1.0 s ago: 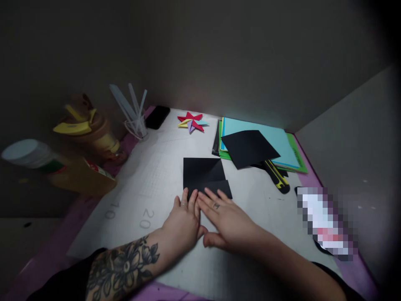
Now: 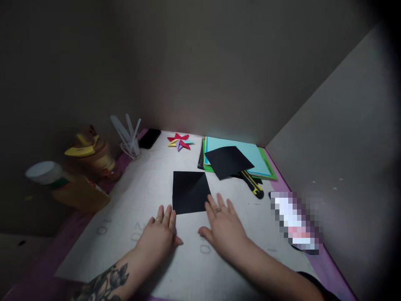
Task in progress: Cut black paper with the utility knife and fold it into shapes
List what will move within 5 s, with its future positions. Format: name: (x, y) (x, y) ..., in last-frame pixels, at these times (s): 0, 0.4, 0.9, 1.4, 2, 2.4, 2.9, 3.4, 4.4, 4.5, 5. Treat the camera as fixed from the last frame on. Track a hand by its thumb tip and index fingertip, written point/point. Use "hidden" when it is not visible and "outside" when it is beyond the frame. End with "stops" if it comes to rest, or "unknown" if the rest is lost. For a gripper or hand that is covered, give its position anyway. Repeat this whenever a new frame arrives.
creased black paper square: (191, 191) (191, 191) (191, 191) (191, 189) (190, 186) (193, 190) (190, 192) (193, 198) (193, 181) (195, 185) (205, 183)
left hand: (173, 237)/(174, 213) (168, 234)/(173, 213) (174, 237)/(176, 214) (174, 222)/(178, 218) (208, 203)/(205, 187) (187, 198)/(181, 178) (185, 197)/(181, 179) (183, 194)/(178, 185) (180, 188)/(176, 172) (182, 188)/(179, 175) (181, 196)/(172, 164)
right hand: (196, 228)/(201, 203) (187, 240)/(186, 211) (214, 224)/(212, 210) (179, 235)/(176, 205) (201, 236)/(195, 205) (188, 214)/(189, 195) (186, 194)/(186, 176) (210, 193)/(206, 181) (223, 185)/(211, 185) (215, 187)/(212, 190) (218, 185)/(219, 188)

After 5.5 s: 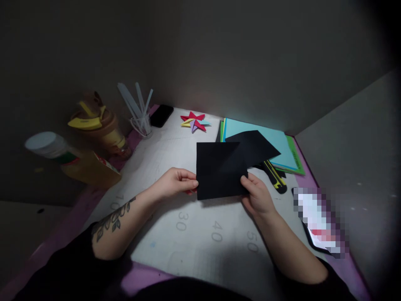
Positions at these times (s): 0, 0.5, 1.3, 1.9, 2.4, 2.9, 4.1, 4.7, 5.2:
creased black paper square: (221, 171) (220, 172) (211, 150) (217, 155) (210, 157) (211, 155) (204, 155) (248, 148) (206, 162)
left hand: (200, 185)/(200, 186) (201, 187)/(199, 188) (194, 170)/(191, 177) (202, 178)/(198, 185) (207, 185)/(201, 193) (209, 186)/(199, 198) (207, 186)/(197, 195) (207, 191)/(202, 198) (208, 188)/(201, 195)
right hand: (239, 176)/(235, 174) (240, 176)/(232, 173) (224, 179)/(221, 174) (212, 183)/(213, 192) (209, 183)/(213, 191) (230, 172)/(234, 176) (219, 174)/(223, 184) (265, 158)/(270, 165) (235, 167)/(239, 174)

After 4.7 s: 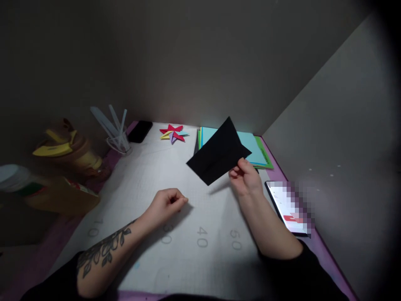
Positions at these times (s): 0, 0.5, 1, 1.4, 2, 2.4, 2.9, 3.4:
creased black paper square: (218, 154) (184, 172) (199, 181) (195, 176) (193, 182) (196, 182) (192, 177) (193, 189)
left hand: (187, 200)/(184, 207) (188, 196)/(184, 204) (193, 205)/(184, 217) (175, 183)/(174, 190) (181, 197)/(184, 193) (177, 198)/(185, 190) (176, 190)/(178, 186) (166, 190)/(169, 196)
right hand: (232, 161)/(239, 166) (209, 173)/(215, 178) (213, 169)/(214, 171) (211, 173)/(213, 177) (204, 187)/(200, 183) (206, 185)/(203, 181) (208, 184)/(207, 177) (219, 179)/(218, 183)

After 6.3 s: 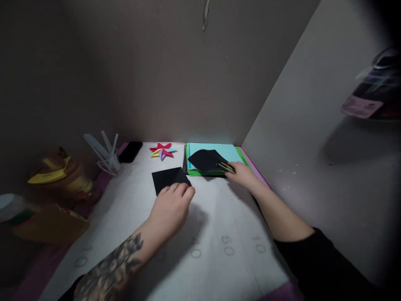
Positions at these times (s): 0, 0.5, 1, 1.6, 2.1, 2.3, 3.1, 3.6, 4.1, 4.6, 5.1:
plain black paper sheet: (207, 161) (204, 153) stops
yellow and black utility knife: (228, 168) (221, 182) (221, 185) (218, 193) (205, 183) (207, 187) (206, 192) (206, 192) (210, 193) stops
right hand: (229, 175)/(227, 170) (218, 188)/(222, 184) (222, 178)/(220, 184) (213, 189)/(215, 186) (210, 188)/(203, 177) (210, 190)/(200, 182) (208, 198)/(197, 186) (207, 196)/(200, 191) (200, 189)/(199, 193) (201, 188)/(200, 192) (239, 194)/(239, 196)

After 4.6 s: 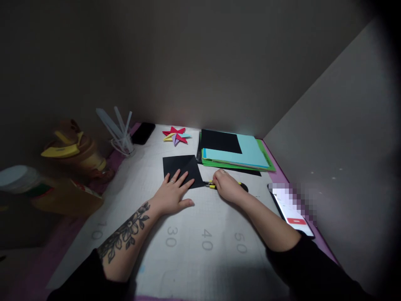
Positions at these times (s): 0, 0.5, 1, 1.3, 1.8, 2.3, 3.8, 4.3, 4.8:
yellow and black utility knife: (223, 186) (223, 186) (223, 186) (224, 185) (223, 185) (221, 187) (218, 173) (223, 188) (223, 174)
right hand: (215, 179)/(214, 183) (262, 192)/(261, 194) unknown

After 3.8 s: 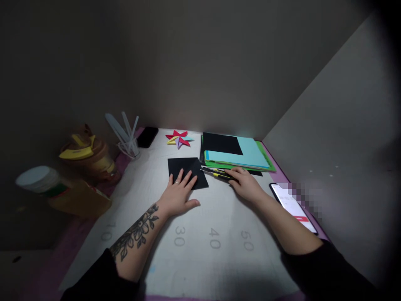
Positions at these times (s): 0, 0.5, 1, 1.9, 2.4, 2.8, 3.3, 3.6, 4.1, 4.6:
creased black paper square: (187, 173) (187, 173) (187, 173) hidden hidden hidden (183, 175) (182, 181) stops
yellow and black utility knife: (221, 174) (229, 187) (226, 175) (223, 192) (222, 192) (221, 192) (222, 189) (222, 187) stops
left hand: (200, 203)/(197, 177) (196, 189)/(198, 184) (193, 190)/(195, 183) unknown
right hand: (231, 180)/(224, 171) (227, 185)/(225, 183) (231, 184)/(227, 170) (229, 198)/(220, 185) (229, 197)/(220, 186) (226, 198)/(218, 186) (229, 194)/(220, 184) (230, 191)/(221, 182) (227, 190)/(218, 181) (227, 188)/(216, 181)

